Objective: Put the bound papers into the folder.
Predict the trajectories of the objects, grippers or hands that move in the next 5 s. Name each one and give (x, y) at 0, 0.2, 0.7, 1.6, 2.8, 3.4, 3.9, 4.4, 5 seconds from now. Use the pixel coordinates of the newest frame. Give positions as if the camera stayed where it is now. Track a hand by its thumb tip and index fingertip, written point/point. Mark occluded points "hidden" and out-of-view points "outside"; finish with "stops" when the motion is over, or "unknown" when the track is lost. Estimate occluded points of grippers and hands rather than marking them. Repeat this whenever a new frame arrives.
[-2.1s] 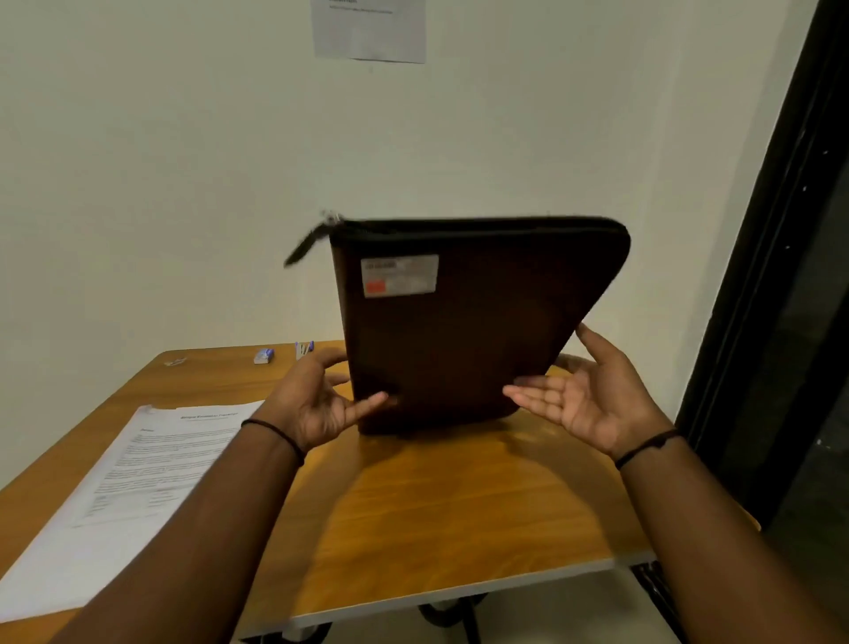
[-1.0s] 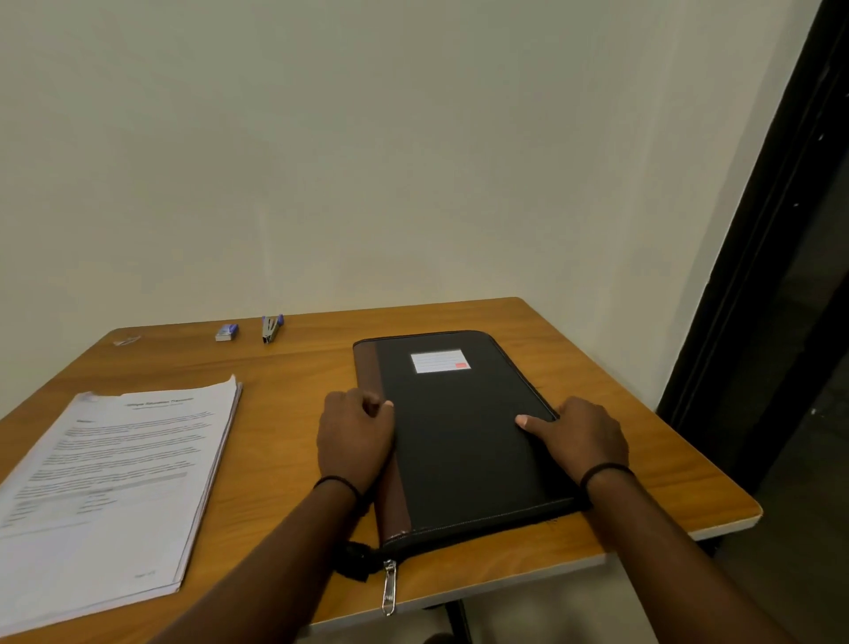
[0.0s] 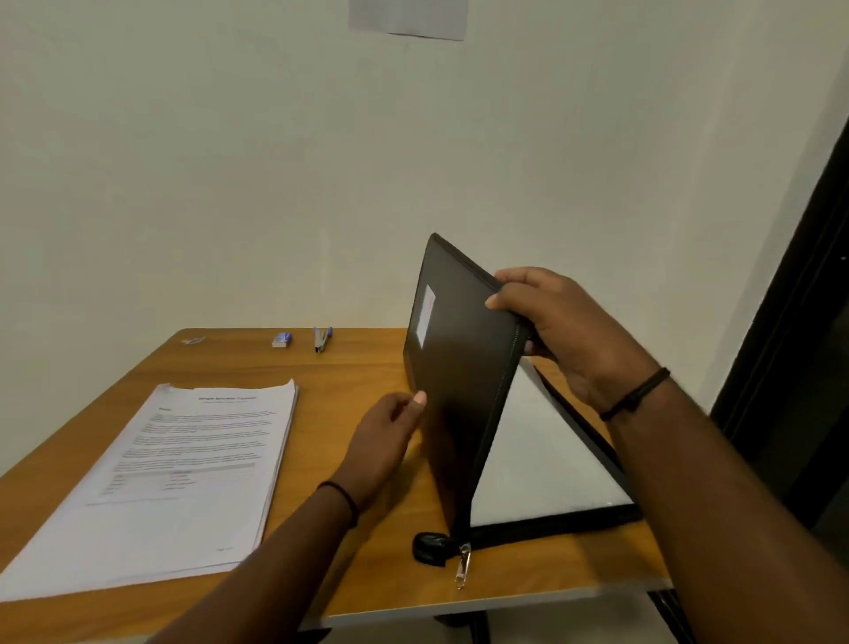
black zippered document folder: (497, 418) (474, 440) (417, 448) (415, 450) (415, 450) (415, 450) (419, 452) (325, 479) (331, 448)
stapled education transcript papers: (175, 471) (175, 471) (175, 471) (147, 475) (244, 398) (316, 446) (324, 444) (222, 470) (225, 481)
left hand: (418, 395)/(425, 403) (297, 336)/(350, 364) (214, 420)/(230, 441) (117, 475)/(115, 481) (159, 405)/(185, 376) (229, 411)/(219, 437) (242, 406)/(222, 441) (130, 428)/(94, 474) (125, 442)/(128, 457)
right hand: (489, 298)/(484, 280) (346, 336)/(349, 313) (234, 518)/(259, 462) (265, 472)/(253, 475) (294, 377)/(297, 369) (361, 425)/(382, 429) (371, 425)/(386, 431) (293, 430)/(307, 442) (297, 438)/(299, 439)

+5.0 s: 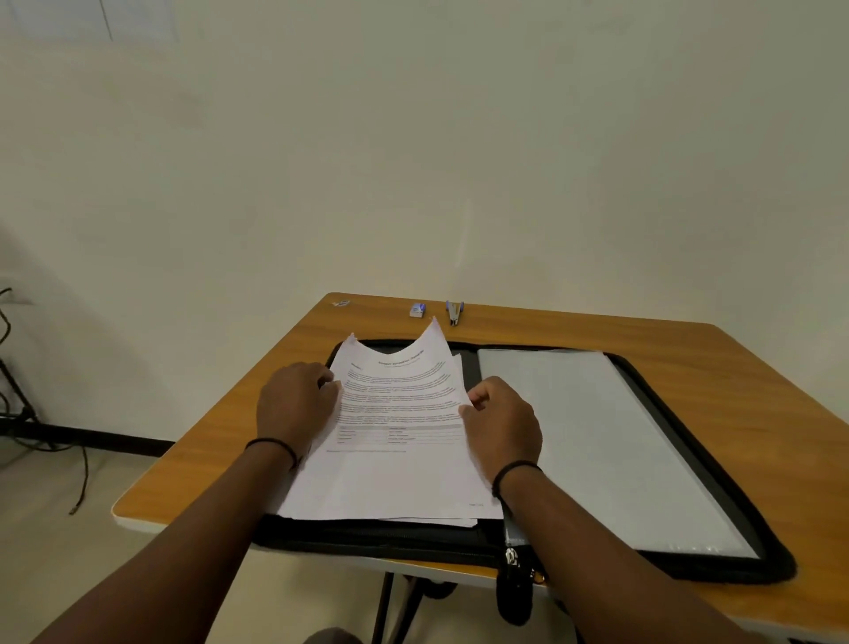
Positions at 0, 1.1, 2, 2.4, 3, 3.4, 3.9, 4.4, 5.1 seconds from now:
stapled education transcript papers: (394, 432) (495, 376) (600, 292) (634, 289) (614, 294) (613, 291) (611, 304) (594, 331) (587, 332)
left hand: (326, 382)/(329, 395) (455, 345)/(466, 346) (528, 355)/(523, 349) (532, 356)/(513, 351) (554, 380)/(546, 381) (555, 383)/(558, 385) (569, 380)/(565, 382) (565, 376)/(568, 381) (581, 387)/(583, 386)
right hand: (469, 403)/(472, 405) (543, 398)/(527, 383) (601, 320)/(601, 313) (626, 319)/(629, 310) (615, 328)/(616, 317) (617, 320)/(618, 312) (611, 332)/(612, 323) (606, 342)/(603, 334) (604, 349)/(603, 343)

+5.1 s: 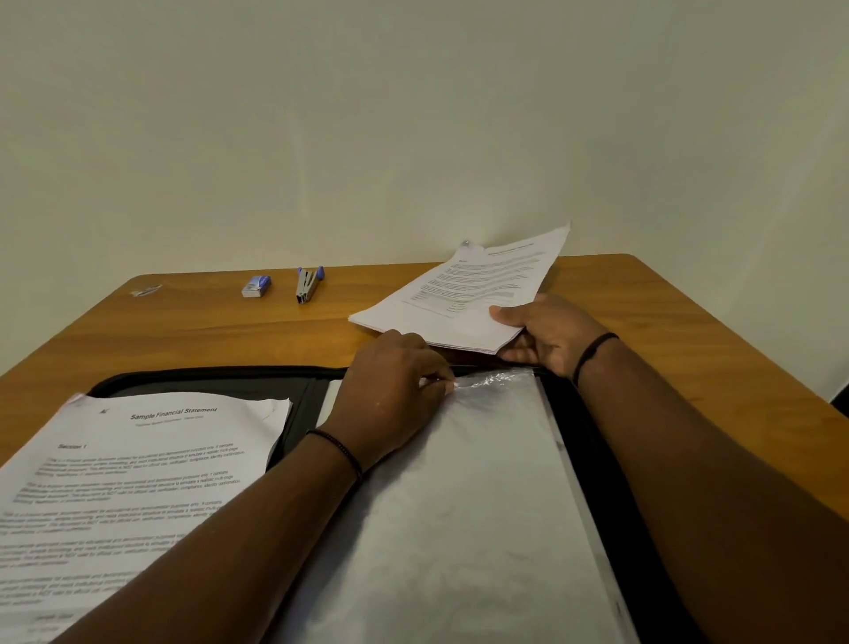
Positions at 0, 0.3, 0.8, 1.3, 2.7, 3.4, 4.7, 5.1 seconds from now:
stapled education transcript papers: (467, 292) (471, 284) (485, 230) (494, 202) (451, 286) (447, 278) (438, 323) (443, 352)
left hand: (452, 381)/(455, 378) (445, 378)/(446, 376) (436, 367)/(443, 373) (427, 359)/(437, 365) (346, 341)/(349, 361) (343, 370)/(348, 361) (442, 386)/(431, 390) (468, 374)/(460, 381)
right hand: (489, 314)/(490, 304) (494, 306)/(491, 297) (491, 275)/(489, 266) (494, 262)/(493, 249) (497, 315)/(480, 300) (496, 302)/(479, 290) (481, 337)/(465, 325) (485, 311)/(484, 324)

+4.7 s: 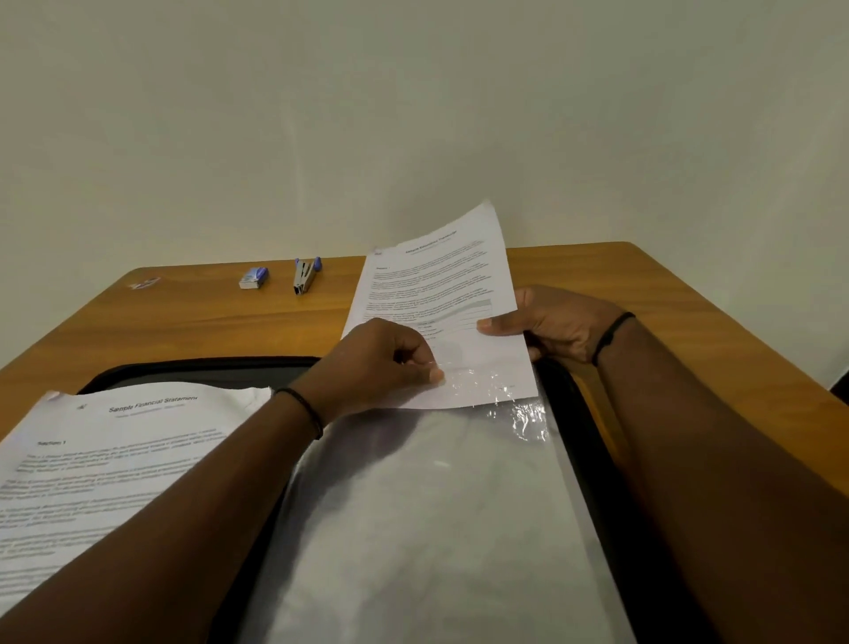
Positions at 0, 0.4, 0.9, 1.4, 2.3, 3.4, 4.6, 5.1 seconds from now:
stapled education transcript papers: (435, 312) (441, 340) (446, 393) (440, 435) (434, 496) (430, 536) (437, 544) (472, 483)
left hand: (440, 374)/(429, 379) (466, 363)/(458, 369) (471, 363)/(454, 366) (476, 368)/(461, 371) (474, 355)/(463, 357) (492, 372)/(466, 354) (411, 422)/(385, 365) (424, 371)/(402, 328)
right hand: (479, 326)/(464, 314) (484, 300)/(483, 313) (495, 306)/(490, 313) (500, 305)/(497, 287) (504, 320)/(487, 329) (502, 329)/(487, 335) (522, 439)/(548, 452) (521, 363)/(560, 380)

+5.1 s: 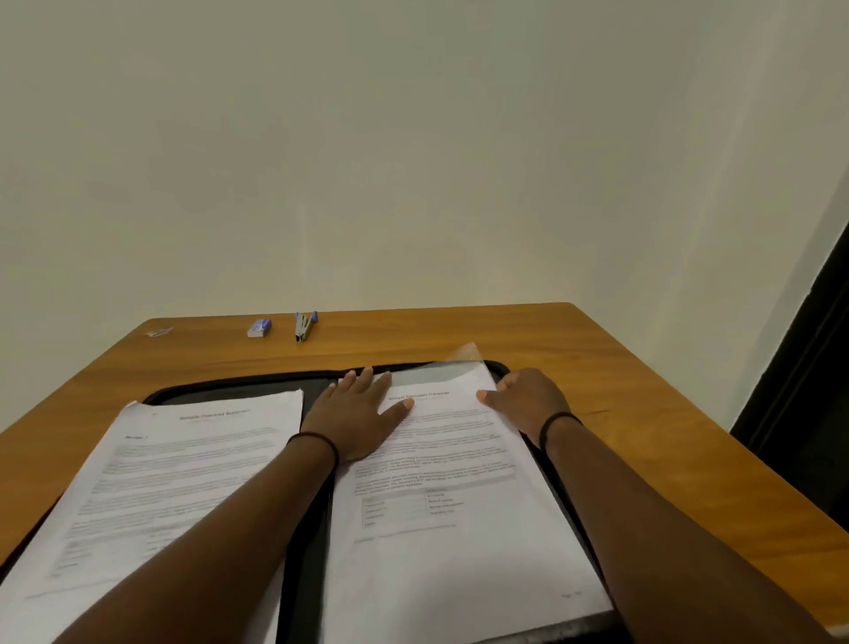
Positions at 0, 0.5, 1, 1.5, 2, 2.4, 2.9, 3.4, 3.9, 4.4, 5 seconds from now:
black zippered document folder: (308, 511) (316, 470) (328, 467) stops
stapled education transcript papers: (444, 491) (432, 455) (432, 443) (328, 429) (204, 469) (192, 469) (226, 470) stops
stapled financial statement papers: (153, 505) (153, 505) (257, 447) (249, 439) (174, 421) (138, 405) (133, 253) (185, 194) (361, 268) (415, 325) (461, 379)
left hand: (407, 403)/(389, 371) (411, 369)/(401, 347) (236, 386)/(209, 371) (152, 441)/(134, 444) (157, 435)/(105, 449) (69, 392)/(55, 399) outside outside (289, 282)/(291, 263) (352, 314)/(364, 337) (386, 358)/(375, 352)
right hand: (480, 396)/(507, 406) (479, 372)/(502, 382) (479, 413)/(478, 427) (312, 365)/(327, 367) (254, 398)/(269, 420) (248, 472)/(252, 471) (233, 299)/(299, 285) (251, 266)/(312, 250) (388, 307)/(404, 272) (447, 356)/(447, 330) (482, 384)/(479, 367)

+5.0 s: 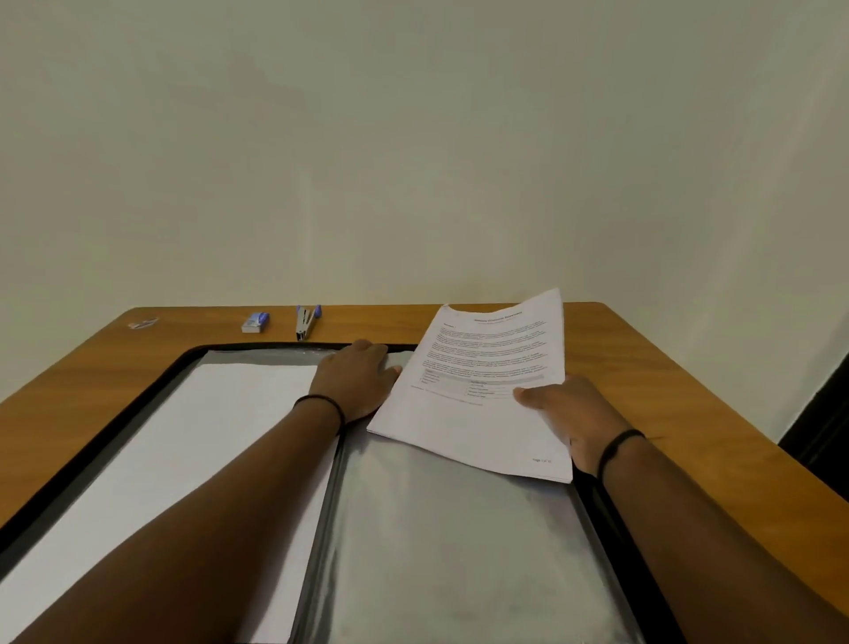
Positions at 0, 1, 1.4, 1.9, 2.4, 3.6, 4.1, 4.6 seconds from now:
stapled financial statement papers: (484, 388) (466, 343) (469, 308) (463, 325) (455, 318) (477, 272) (518, 239) (456, 268)
left hand: (399, 361)/(385, 351) (359, 394)/(355, 391) (399, 406)/(384, 395) (423, 393)/(418, 396) (428, 393)/(414, 395) (446, 382)/(444, 383) (483, 380)/(486, 366) (426, 395)/(439, 367)
right hand: (513, 397)/(508, 377) (515, 366)/(504, 348) (479, 337)/(478, 317) (477, 351)/(472, 330) (475, 348)/(472, 330) (485, 313)/(484, 295) (509, 295)/(519, 277) (470, 311)/(470, 292)

